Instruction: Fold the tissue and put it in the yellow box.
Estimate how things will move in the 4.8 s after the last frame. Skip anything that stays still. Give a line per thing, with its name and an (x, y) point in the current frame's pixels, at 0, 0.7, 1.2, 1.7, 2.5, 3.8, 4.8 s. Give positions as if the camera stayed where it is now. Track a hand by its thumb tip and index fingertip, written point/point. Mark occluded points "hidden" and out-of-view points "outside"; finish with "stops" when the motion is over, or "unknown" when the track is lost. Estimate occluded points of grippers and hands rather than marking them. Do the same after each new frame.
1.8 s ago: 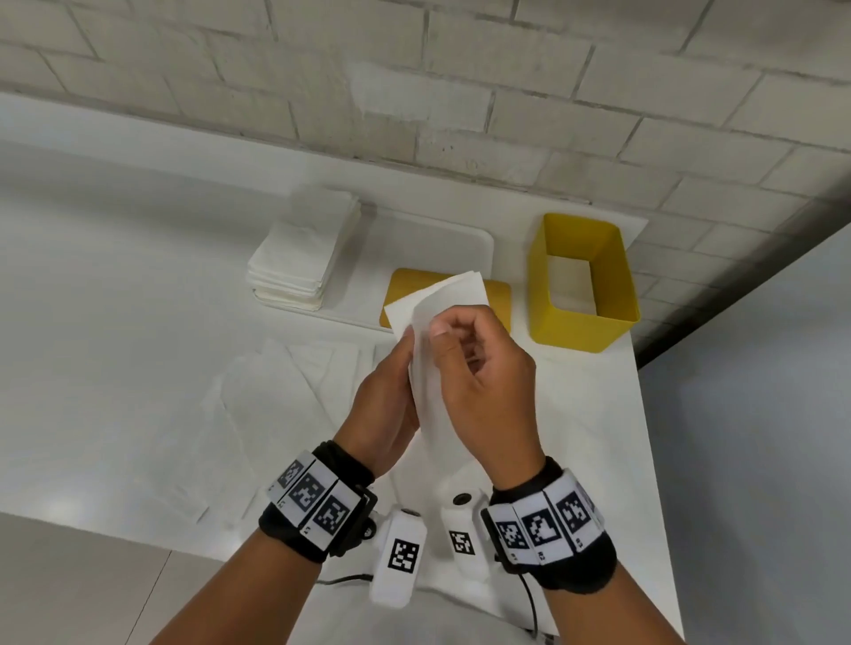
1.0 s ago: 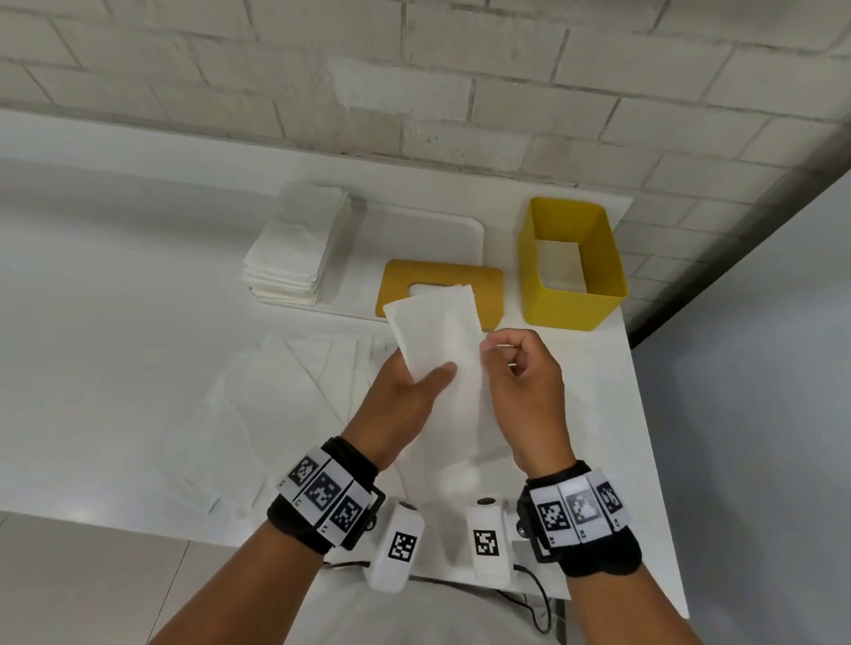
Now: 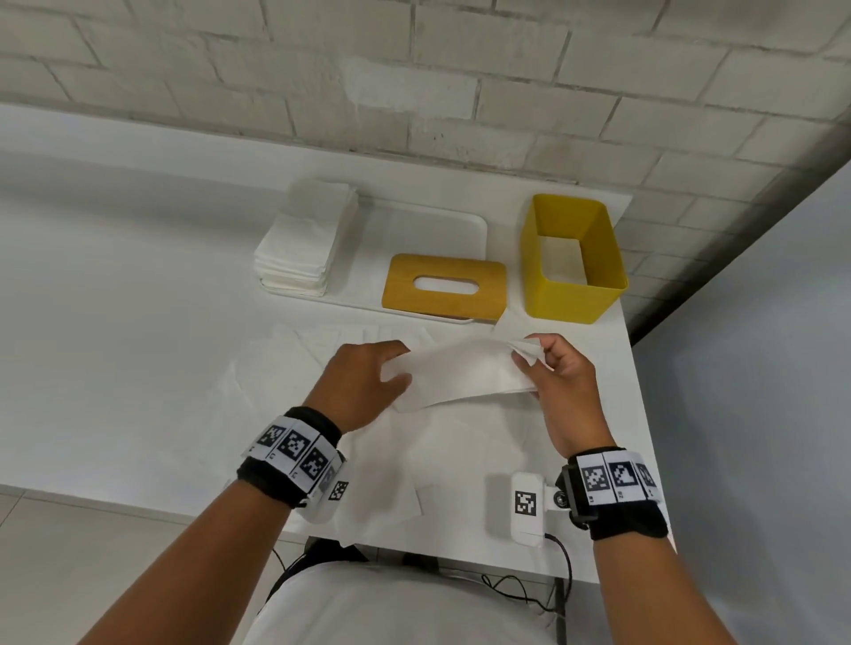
white tissue: (463, 370) (463, 363) (464, 370) (500, 374) (492, 300) (445, 308) (576, 246)
left hand: (410, 374)/(416, 362) (401, 361)/(406, 347) (411, 371)/(416, 348) (468, 357)/(477, 359) (466, 310)/(477, 292) (437, 315)/(444, 308) (330, 399)/(346, 395)
right hand: (514, 355)/(518, 347) (524, 363)/(524, 349) (521, 378)/(519, 366) (520, 378)/(529, 384) (514, 306)/(515, 288) (498, 348)/(494, 328) (578, 262)/(580, 246)

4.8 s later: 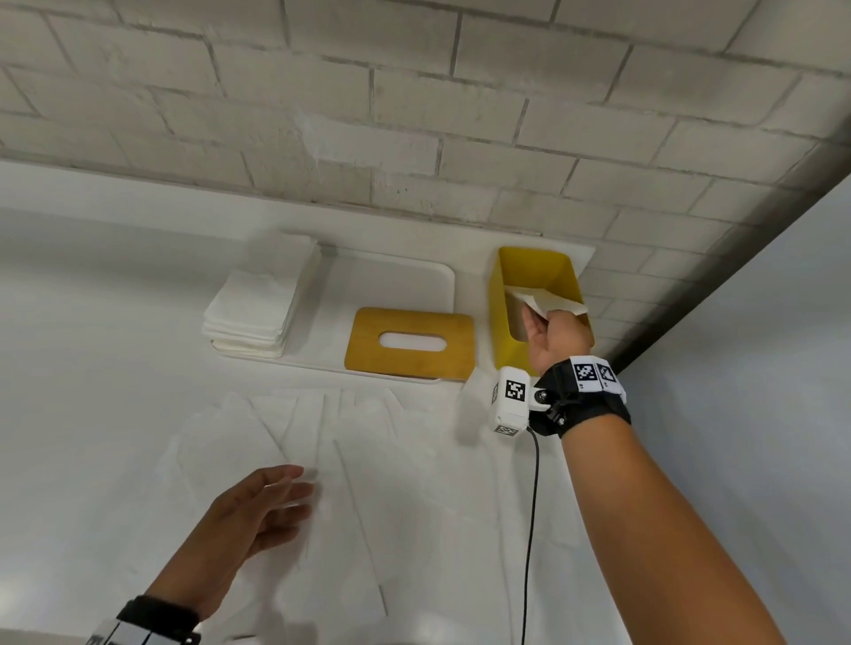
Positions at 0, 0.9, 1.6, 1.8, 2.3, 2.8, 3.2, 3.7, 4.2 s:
white tissue: (543, 302) (529, 312) stops
white tissue: hidden hidden (505, 455) (505, 455) (403, 475) (381, 476) (384, 483) (391, 457) (422, 467)
white tissue: hidden hidden hidden hidden hidden hidden (520, 462) (529, 421) (511, 351)
left hand: (282, 484)/(301, 477) (294, 486)/(313, 478) (316, 518)/(335, 507) (306, 522)/(326, 510) (354, 442)/(405, 480) (365, 442)/(384, 435) (381, 439)/(399, 441) (379, 413)/(396, 412) (394, 417)/(420, 421)
right hand: (545, 321)/(546, 305) (547, 345)/(551, 334) (465, 501)/(505, 451) (476, 496)/(502, 443) (414, 497)/(394, 491) (505, 509)/(504, 485) (522, 465)/(546, 446) (561, 402)/(549, 388) (538, 355)/(518, 340)

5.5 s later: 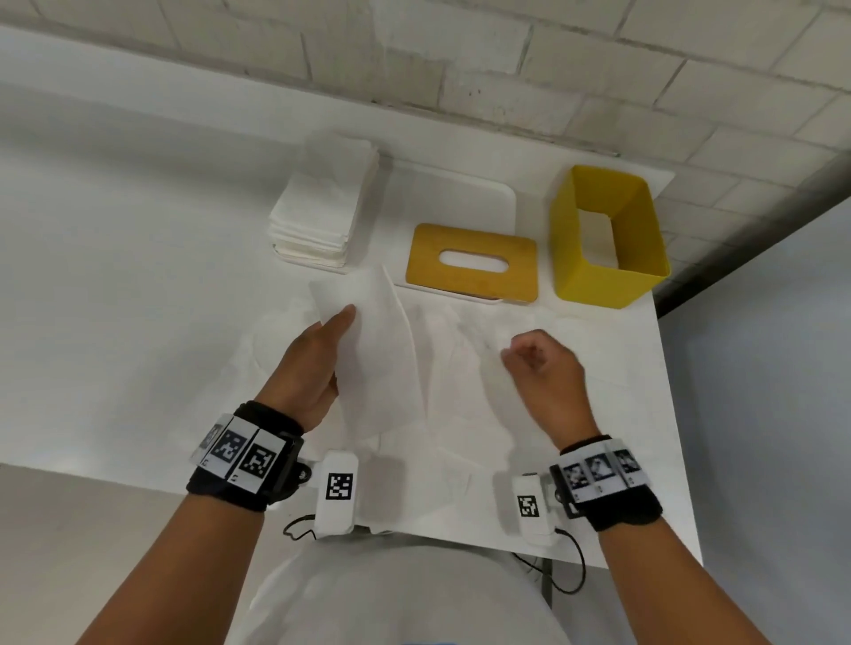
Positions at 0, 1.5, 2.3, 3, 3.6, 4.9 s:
white tissue: (374, 352) (449, 345) (373, 354) (379, 345) (415, 323) (446, 332)
white tissue: hidden hidden (496, 383) (514, 351) (469, 313) hidden
left hand: (352, 308)/(372, 312) (419, 270)/(463, 293) (364, 302)/(375, 314) (366, 312)/(380, 328) (414, 276)/(435, 277) (426, 295)/(448, 290)
right hand: (506, 354)/(509, 357) (468, 286)/(498, 237) (537, 387)/(556, 356) (529, 344)/(528, 343) (490, 331)/(490, 302) (474, 325)/(455, 315)

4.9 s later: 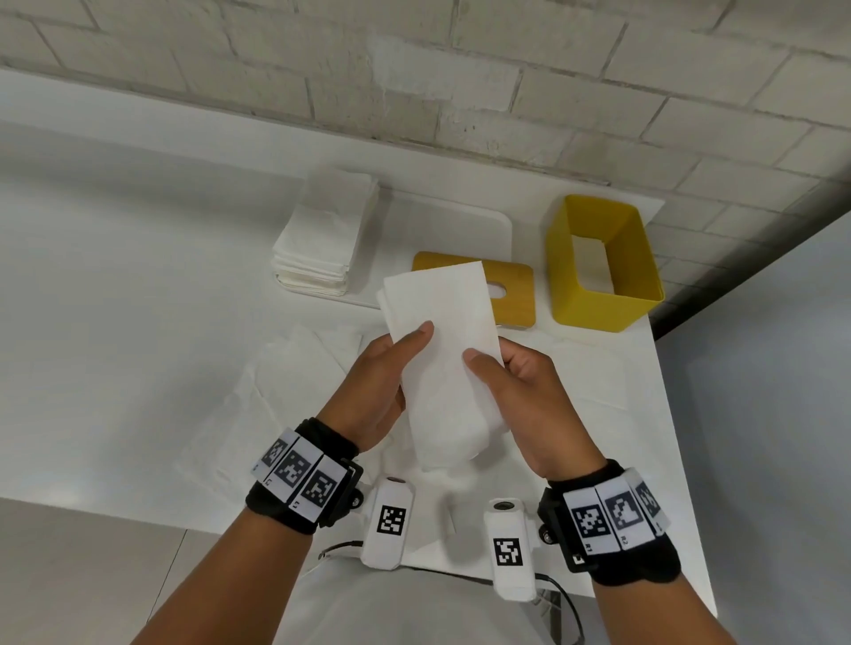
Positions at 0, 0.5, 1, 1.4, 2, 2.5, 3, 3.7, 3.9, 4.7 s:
white tissue: (445, 359) (340, 359) (337, 379) (360, 385) (376, 374) (422, 354) (434, 365) (413, 377) (401, 369) (428, 372)
white tissue: hidden hidden hidden (540, 381) (521, 364) (450, 382) hidden hidden hidden hidden
white tissue: hidden hidden hidden hidden hidden hidden hidden hidden (527, 398) (548, 376)
left hand: (425, 325)/(447, 319) (321, 333)/(342, 332) (313, 351)/(335, 353) (339, 354)/(359, 357) (365, 349)/(383, 356) (410, 328)/(438, 326) (421, 333)/(441, 330) (396, 345)/(416, 354) (386, 347)/(405, 348) (427, 336)/(431, 352)
right hand: (473, 353)/(454, 343) (521, 388)/(517, 377) (528, 403)/(537, 377) (536, 398)/(577, 378) (537, 370)/(544, 377) (456, 353)/(454, 321) (448, 352)/(451, 330) (512, 361)/(516, 361) (549, 386)/(582, 381) (587, 336)/(567, 310)

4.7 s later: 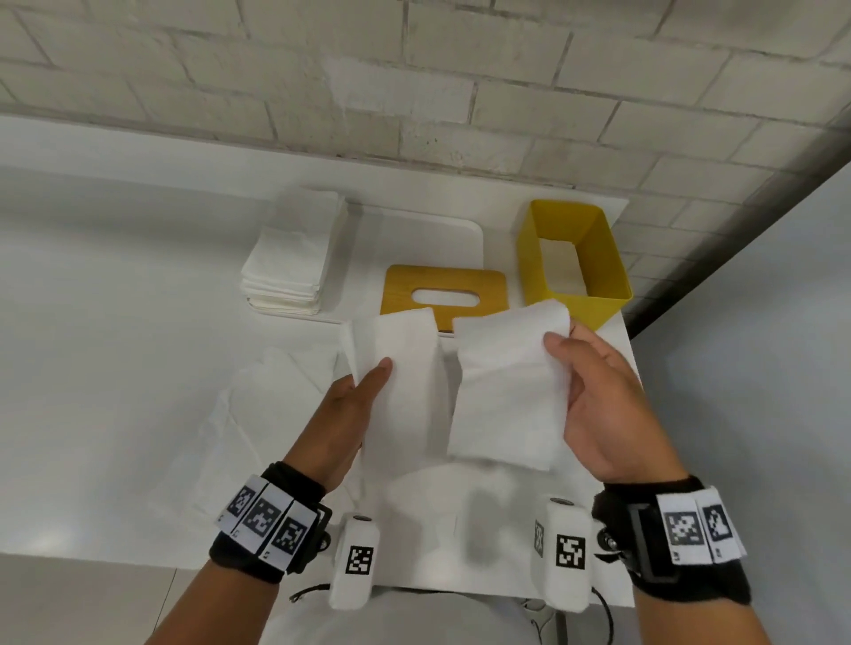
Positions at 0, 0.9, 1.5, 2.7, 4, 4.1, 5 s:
white tissue: (399, 388) (435, 402) (393, 388) (415, 382) (451, 385) (453, 386) (469, 389)
left hand: (394, 352)/(402, 367) (390, 353)/(422, 353) (353, 346)/(377, 355) (401, 353)/(413, 377) (399, 399)/(404, 377) (399, 395)/(409, 378) (435, 390)/(439, 337)
right hand: (546, 343)/(527, 318) (464, 377)/(455, 390) (503, 402)/(516, 421) (454, 367)/(475, 333) (501, 388)/(498, 382) (506, 385)/(501, 380) (496, 400)/(499, 398)

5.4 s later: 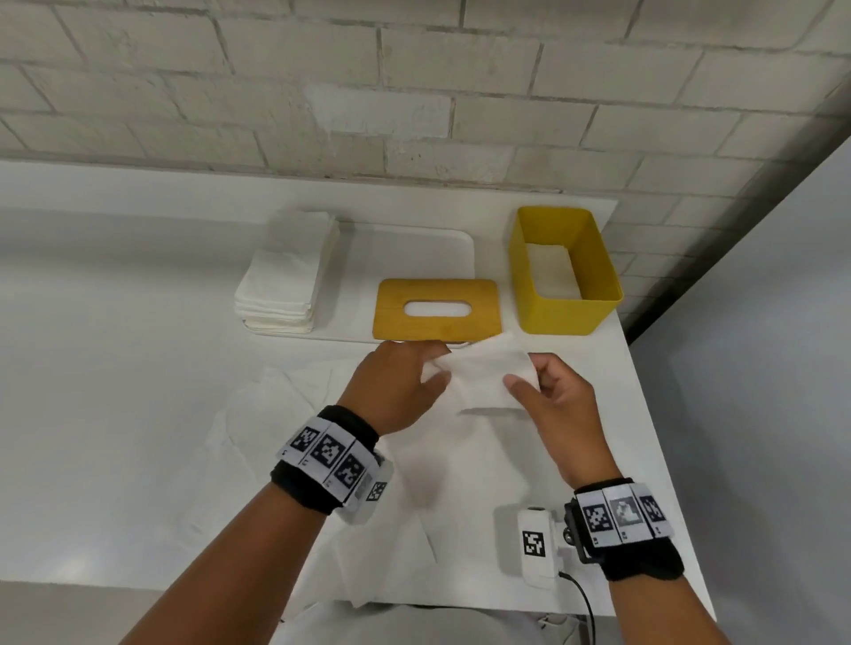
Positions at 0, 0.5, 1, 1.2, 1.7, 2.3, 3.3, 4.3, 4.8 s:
white tissue: (481, 375) (471, 333) (476, 328) (470, 338) (468, 345) (438, 320) (574, 252) (562, 251) (550, 259)
left hand: (447, 370)/(454, 360) (454, 348)/(457, 320) (445, 332)/(453, 336) (444, 343)/(446, 338) (449, 363)/(445, 357) (427, 332)/(430, 313) (330, 400)/(342, 387) (330, 411)/(343, 395) (329, 416)/(344, 402)
right hand: (509, 380)/(510, 371) (492, 350)/(494, 317) (496, 337)/(485, 332) (490, 349)/(483, 335) (483, 366)/(477, 357) (483, 362)/(483, 341) (577, 273)/(580, 258) (568, 272)/(569, 257) (581, 278)/(582, 272)

